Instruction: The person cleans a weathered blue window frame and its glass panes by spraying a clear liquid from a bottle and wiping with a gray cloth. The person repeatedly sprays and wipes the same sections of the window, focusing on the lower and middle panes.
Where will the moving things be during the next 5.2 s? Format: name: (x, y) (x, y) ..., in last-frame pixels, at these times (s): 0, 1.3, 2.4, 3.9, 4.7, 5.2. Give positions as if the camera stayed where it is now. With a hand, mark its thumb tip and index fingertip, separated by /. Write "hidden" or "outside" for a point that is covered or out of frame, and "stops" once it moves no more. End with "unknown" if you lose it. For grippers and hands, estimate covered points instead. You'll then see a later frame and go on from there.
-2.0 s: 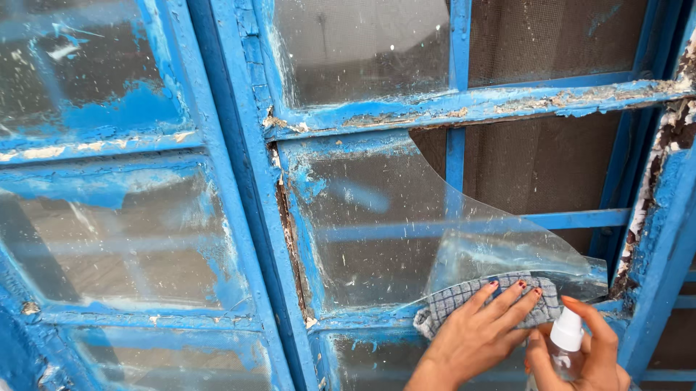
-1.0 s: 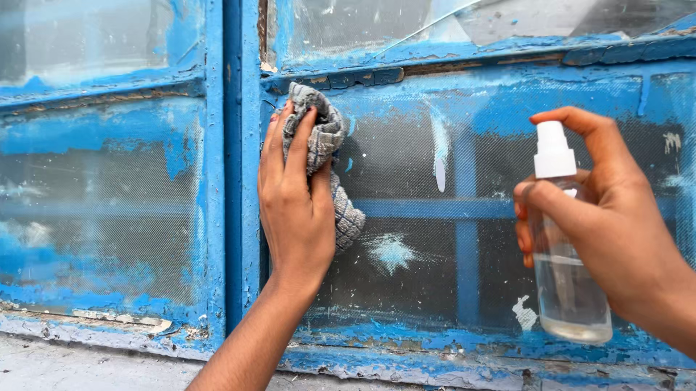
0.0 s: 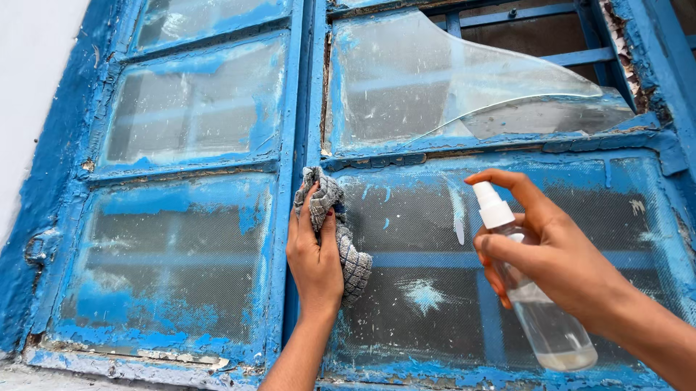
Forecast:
gray checkered cloth: (335, 231) (393, 256) (578, 243) (516, 271) (492, 288) (495, 307)
clear spray bottle with white nozzle: (535, 282) outside outside outside outside outside
left hand: (330, 212)/(316, 185) (398, 246)/(390, 212) (611, 255)/(626, 226) (552, 291)/(549, 239) (545, 304)/(528, 253) (452, 266)/(410, 213)
right hand: (487, 248)/(475, 190) outside outside (669, 288)/(657, 222) outside (459, 336)/(451, 255)

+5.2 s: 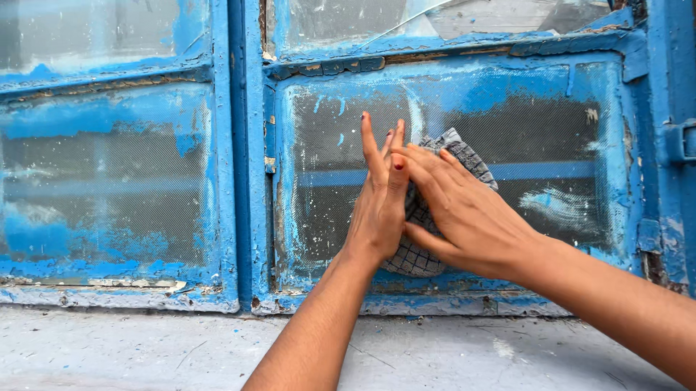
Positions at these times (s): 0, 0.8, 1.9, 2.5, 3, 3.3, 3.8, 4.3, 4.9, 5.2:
gray checkered cloth: (435, 204) (419, 232) (342, 250) (344, 147) (418, 126) (473, 218) outside (693, 72) (570, 152) (569, 158)
clear spray bottle with white nozzle: outside outside outside outside outside outside outside (571, 192) (465, 229) (442, 223)
left hand: (394, 164)/(360, 116) (328, 177)/(304, 138) (280, 162)/(266, 126) (279, 164)/(272, 132) (287, 166)/(281, 139) (350, 184)/(338, 148) outside/(662, 155) (575, 157)/(519, 97) (488, 205)/(487, 151) (465, 194)/(462, 144)
right hand: (400, 232)/(397, 156) (394, 261)/(382, 201) (312, 292)/(286, 266) (338, 167)/(318, 130) (400, 168)/(383, 121) (475, 244)/(431, 225) outside (663, 80)/(673, 35) (548, 160)/(560, 125) (549, 167)/(558, 133)

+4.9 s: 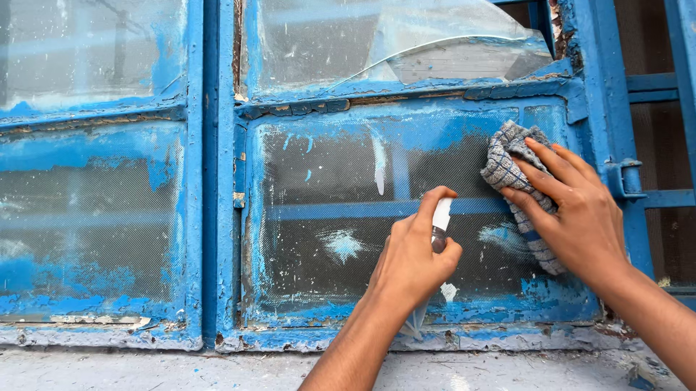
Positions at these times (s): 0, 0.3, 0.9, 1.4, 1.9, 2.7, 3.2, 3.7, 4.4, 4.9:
gray checkered cloth: (526, 190) (526, 195) (389, 286) (496, 166) (475, 137) (299, 289) (318, 281) (416, 182) (416, 216) (498, 180)
clear spray bottle with white nozzle: (426, 266) (404, 260) (275, 243) (248, 243) (237, 258) (217, 254) (222, 254) (238, 261) stops
left hand: (448, 242)/(447, 190) (427, 231)/(423, 183) (266, 210)/(262, 167) (262, 206)/(232, 165) (256, 220)/(231, 178) (225, 216)/(194, 179) (234, 217)/(207, 178) (254, 223)/(232, 186) stops
right hand: (506, 197)/(516, 164) (508, 204)/(515, 172) (374, 306)/(350, 273) (491, 180)/(487, 153) (455, 133)/(459, 111) (268, 334)/(249, 302) (300, 326)/(272, 303) (405, 218)/(399, 178) (420, 262)/(403, 223) (517, 219)/(493, 179)

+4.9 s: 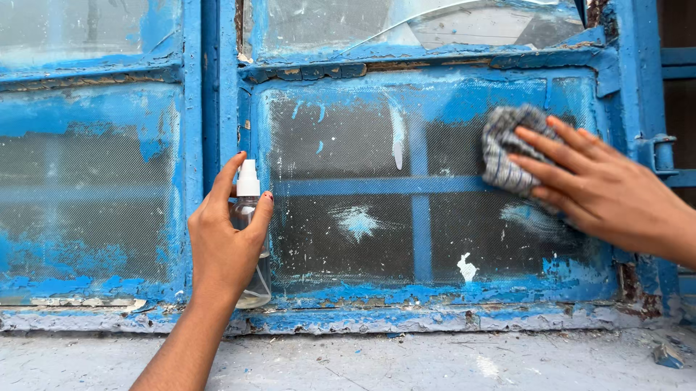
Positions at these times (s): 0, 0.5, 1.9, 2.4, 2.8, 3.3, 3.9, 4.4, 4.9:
gray checkered cloth: (524, 154) (456, 261) (515, 136) (456, 119) (348, 145) (292, 171) (351, 243) (416, 209) (568, 106)
clear spray bottle with white nozzle: (251, 237) (258, 238) (268, 253) (239, 236) (224, 237) (222, 240) (218, 235) (241, 237) (249, 243)
left hand: (268, 197)/(243, 156) (275, 195)/(249, 152) (287, 196)/(287, 177) (240, 182)/(226, 151) (229, 181)/(210, 150) (221, 181)/(206, 150) (220, 181)/(205, 153) (248, 184)/(235, 153) (261, 188)/(249, 160)
right hand: (543, 195)/(519, 153) (470, 273)/(416, 284) (512, 152)/(511, 129) (432, 148)/(431, 116) (343, 156)/(322, 124) (281, 201)/(254, 165) (359, 285)/(322, 257) (422, 255)/(399, 213) (557, 107)/(560, 80)

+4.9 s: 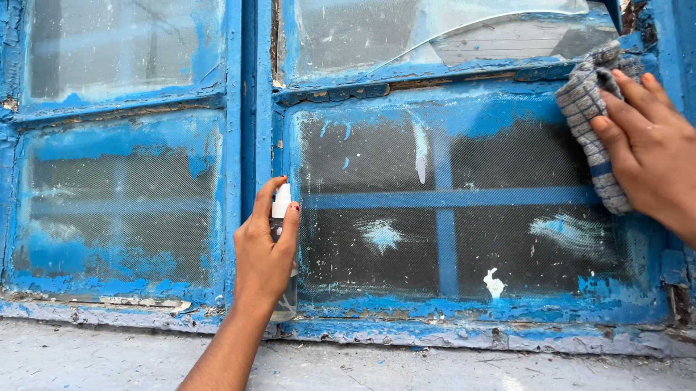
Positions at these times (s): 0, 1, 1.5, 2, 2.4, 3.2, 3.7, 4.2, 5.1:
gray checkered cloth: (602, 122) (442, 294) (546, 159) (500, 173) (495, 174) (496, 180) (600, 130) (368, 278) (335, 221)
clear spray bottle with white nozzle: (283, 254) (284, 256) (288, 255) (292, 253) (287, 299) (286, 304) (271, 247) (268, 253) (257, 255)
left hand: (294, 204)/(284, 178) (298, 205)/(288, 179) (302, 206)/(292, 179) (298, 213)/(296, 176) (305, 251)/(310, 215) (313, 275)/(307, 221) (290, 214)/(269, 167) (281, 222)/(257, 177) (261, 205)/(249, 179)
right hand: (590, 124)/(594, 95) (442, 318)/(407, 285) (519, 201)/(516, 151) (499, 214)/(477, 170) (501, 216)/(484, 173) (502, 225)/(487, 185) (596, 122)/(596, 100) (357, 317)/(329, 297) (316, 261)/(297, 227)

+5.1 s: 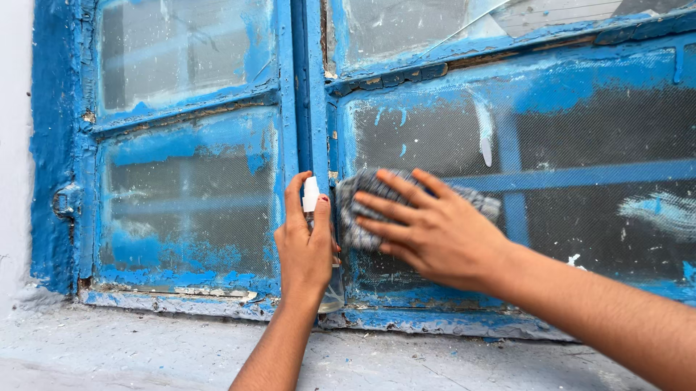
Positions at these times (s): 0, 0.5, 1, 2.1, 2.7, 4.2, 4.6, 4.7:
gray checkered cloth: (397, 211) (591, 143) (521, 277) (419, 262) (651, 96) (398, 256) (402, 194) (400, 268)
clear spray bottle with white nozzle: (322, 248) (330, 250) (342, 257) (328, 250) (330, 247) (323, 245) stops
left hand: (324, 198)/(309, 173) (336, 199)/(323, 176) (351, 208)/(339, 182) (333, 201)/(320, 177) (333, 197)/(320, 174) (327, 199)/(315, 175) stops
right hand: (381, 252)/(359, 218) (602, 177)/(574, 134) (526, 313)/(475, 292) (407, 304)/(379, 278) (631, 115)/(638, 59) (407, 293)/(370, 273) (396, 243)/(367, 208) (402, 316)/(369, 293)

